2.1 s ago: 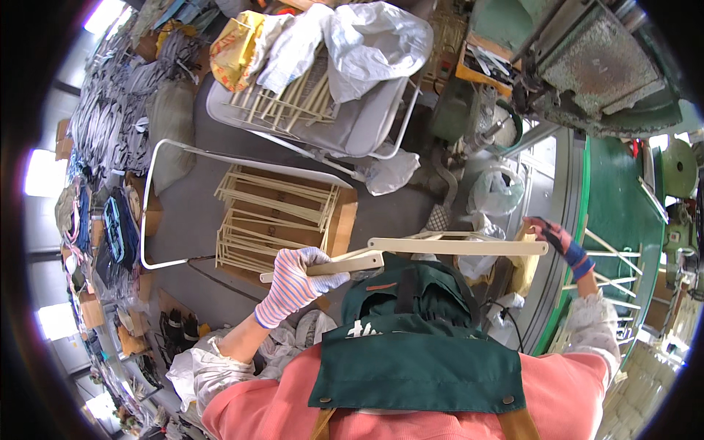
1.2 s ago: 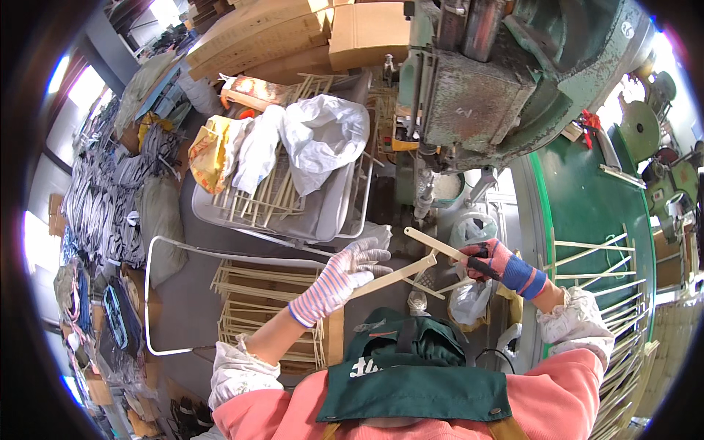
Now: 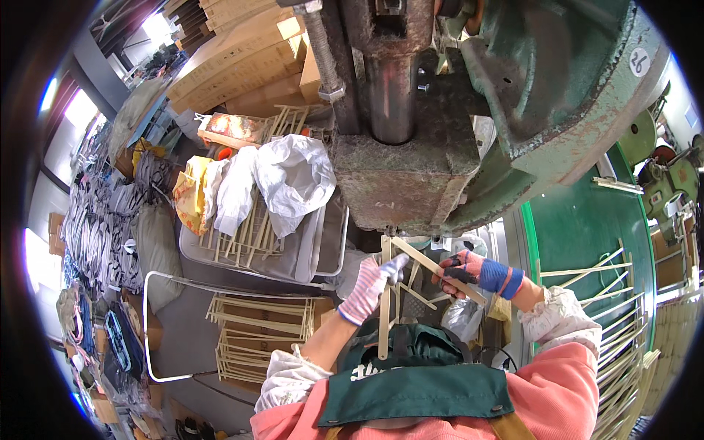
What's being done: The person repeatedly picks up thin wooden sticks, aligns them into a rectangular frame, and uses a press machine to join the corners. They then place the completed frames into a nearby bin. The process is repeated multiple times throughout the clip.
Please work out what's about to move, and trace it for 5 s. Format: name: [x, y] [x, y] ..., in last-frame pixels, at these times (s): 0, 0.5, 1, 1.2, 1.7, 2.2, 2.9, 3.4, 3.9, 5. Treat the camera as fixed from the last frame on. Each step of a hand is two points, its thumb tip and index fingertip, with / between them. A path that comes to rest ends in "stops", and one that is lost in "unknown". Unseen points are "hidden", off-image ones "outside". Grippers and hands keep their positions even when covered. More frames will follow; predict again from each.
hinged cream folding rack frame: [405, 269] [405, 283] [403, 283] [399, 283] [391, 263] [391, 259] [391, 272] [393, 274] [400, 265] [398, 268]
left hand: [394, 257]/[402, 260] [375, 302]/[386, 284] [395, 316]/[402, 292] [389, 313]/[387, 290] [367, 282]/[366, 268] [372, 269]/[373, 256] [383, 255]/[385, 233] [386, 248]/[391, 245] [392, 244]/[387, 256] [356, 269]/[372, 249]
right hand: [443, 273]/[437, 281] [425, 233]/[422, 232] [420, 237]/[417, 232] [420, 240]/[417, 234] [415, 242]/[410, 231] [398, 252]/[398, 235] [399, 252]/[395, 240] [397, 238]/[400, 244] [400, 238]/[399, 255] [415, 272]/[411, 249]

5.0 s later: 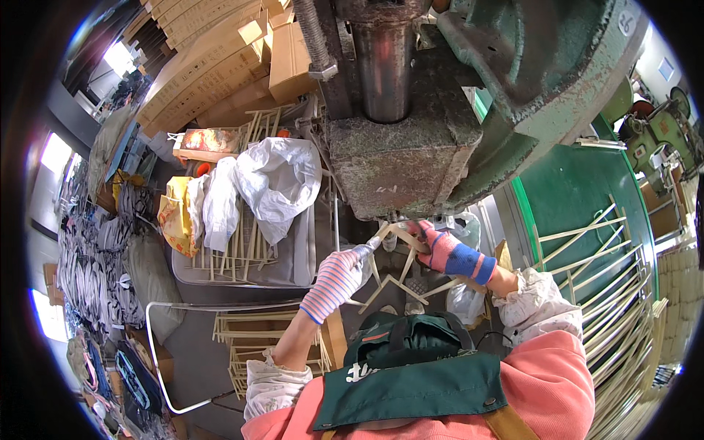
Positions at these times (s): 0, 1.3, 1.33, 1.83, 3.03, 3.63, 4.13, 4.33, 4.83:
hinged cream folding rack frame: [398, 255] [390, 244] [390, 244] [388, 237] [400, 237] [397, 253] [393, 246] [393, 246] [400, 250]
left hand: [356, 263]/[369, 241] [360, 297]/[365, 291] [358, 296]/[363, 291] [340, 285]/[345, 282] [369, 249]/[373, 247] [383, 309]/[387, 288] [356, 315]/[362, 292] [357, 281]/[358, 255] [374, 256]/[381, 249]
right hand: [416, 256]/[408, 234] [369, 274]/[374, 250] [368, 271]/[372, 250] [393, 250]/[382, 251] [462, 234]/[449, 224] [450, 268]/[445, 253] [445, 269]/[435, 256] [444, 265]/[435, 253] [449, 263]/[438, 249]

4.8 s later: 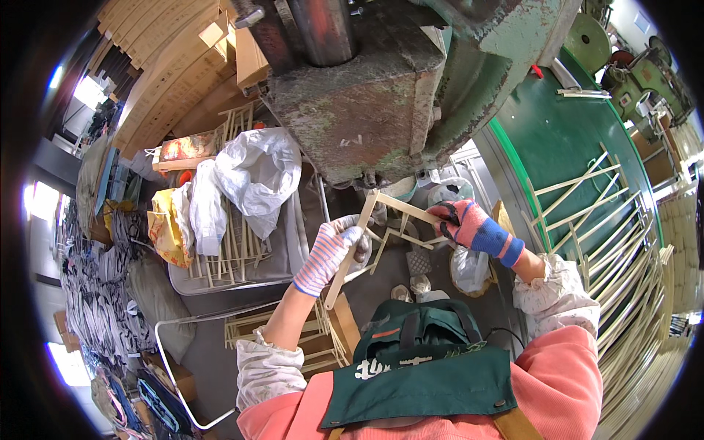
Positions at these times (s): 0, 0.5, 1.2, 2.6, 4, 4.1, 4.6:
hinged cream folding rack frame: [391, 220] [384, 213] [385, 218] [385, 287] [338, 409] [334, 407] [314, 435]
left hand: [364, 230]/[370, 223] [341, 234]/[339, 223] [339, 233]/[337, 218] [349, 326]/[318, 306] [314, 437]/outside [307, 436]/outside outside
right hand: [444, 226]/[430, 214] [438, 215]/[433, 203] [445, 204]/[428, 195] [467, 279]/[470, 258] [401, 368]/[385, 354] [392, 370]/[377, 355] [367, 394]/[352, 381]

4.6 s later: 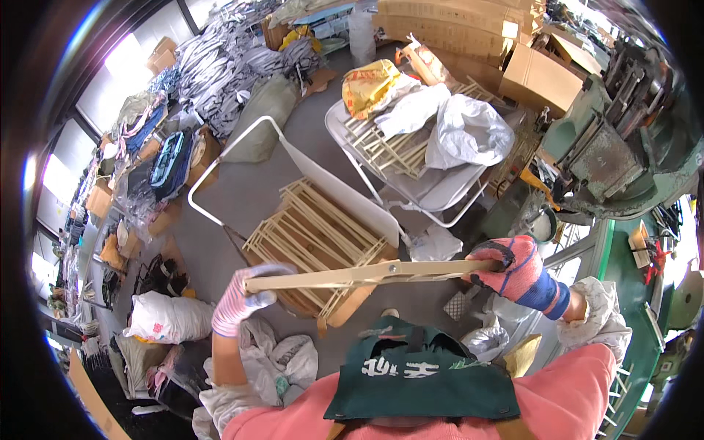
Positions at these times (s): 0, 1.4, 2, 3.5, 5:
hinged cream folding rack frame: [385, 273] [438, 334] [447, 293] [440, 316] [325, 271]
left hand: [276, 299]/[288, 275] [383, 391]/[370, 386] [439, 329]/[433, 321] [329, 267]/[350, 269] [293, 259]/[290, 274]
right hand: [470, 282]/[472, 264] [507, 355]/[500, 347] [481, 314]/[483, 308] [572, 338]/[559, 341] [428, 321]/[431, 319]

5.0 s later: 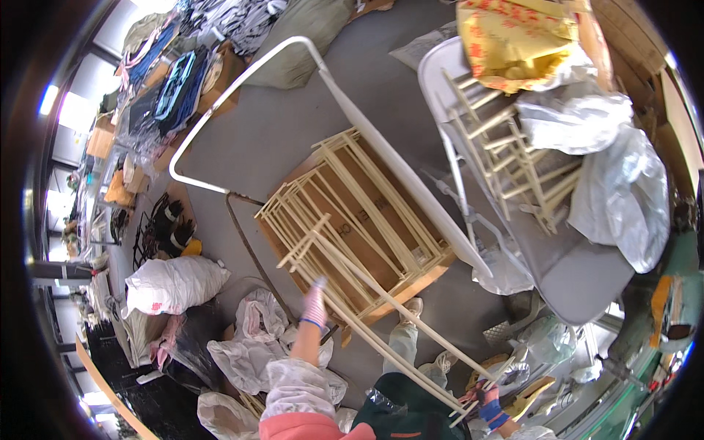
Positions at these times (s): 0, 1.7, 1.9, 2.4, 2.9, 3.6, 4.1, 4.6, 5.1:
hinged cream folding rack frame: [368, 313] hidden hidden hidden hidden [434, 304] stops
cream ladder-like half frame: outside outside outside [589, 439] hidden outside [556, 417] [547, 394] [557, 388]
cream ladder-like half frame: outside outside outside outside hidden outside [585, 438] [564, 419] [592, 412]
left hand: [323, 277]/[315, 285] [470, 334]/[469, 327] [528, 404]/[530, 399] [600, 431]/[597, 434] outside unknown
right hand: [475, 389]/[478, 386] outside outside outside unknown

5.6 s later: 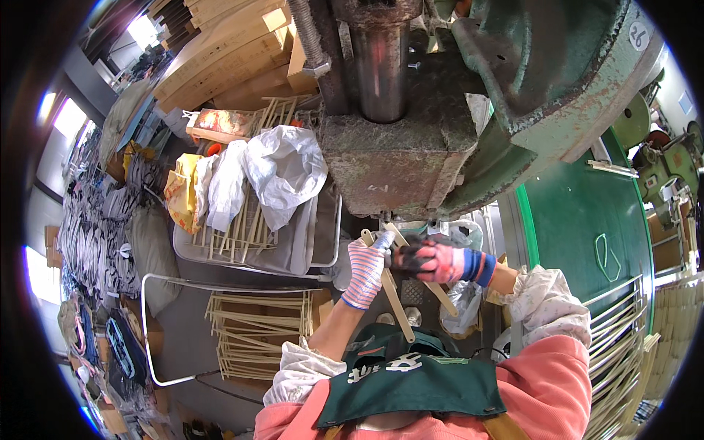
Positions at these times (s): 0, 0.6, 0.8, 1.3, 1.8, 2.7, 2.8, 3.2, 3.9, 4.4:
cream ladder-like half frame: [388, 288] [362, 292] [359, 292] [356, 295] [324, 317] [325, 385] [323, 381] [356, 297] [367, 270] [366, 273]
cream ladder-like half frame: [421, 269] [415, 269] [412, 272] [418, 273] [421, 261] [424, 255] [424, 255] [410, 247] [419, 258] [419, 252]
left hand: [389, 232]/[388, 241] [387, 241]/[388, 241] [384, 242]/[386, 241] [372, 237]/[373, 240] [315, 261]/[327, 259] [271, 390]/[267, 369] [299, 387]/[295, 364] [339, 317]/[343, 324] [365, 284]/[378, 277] [367, 289]/[376, 281]
right hand: [426, 279]/[412, 272] [415, 216]/[406, 214] [419, 213]/[410, 211] [396, 226]/[387, 223] [388, 212]/[380, 209] [349, 362]/[339, 351] [344, 366]/[331, 353] [409, 263]/[406, 233] [425, 255]/[405, 235] [419, 256]/[406, 230]

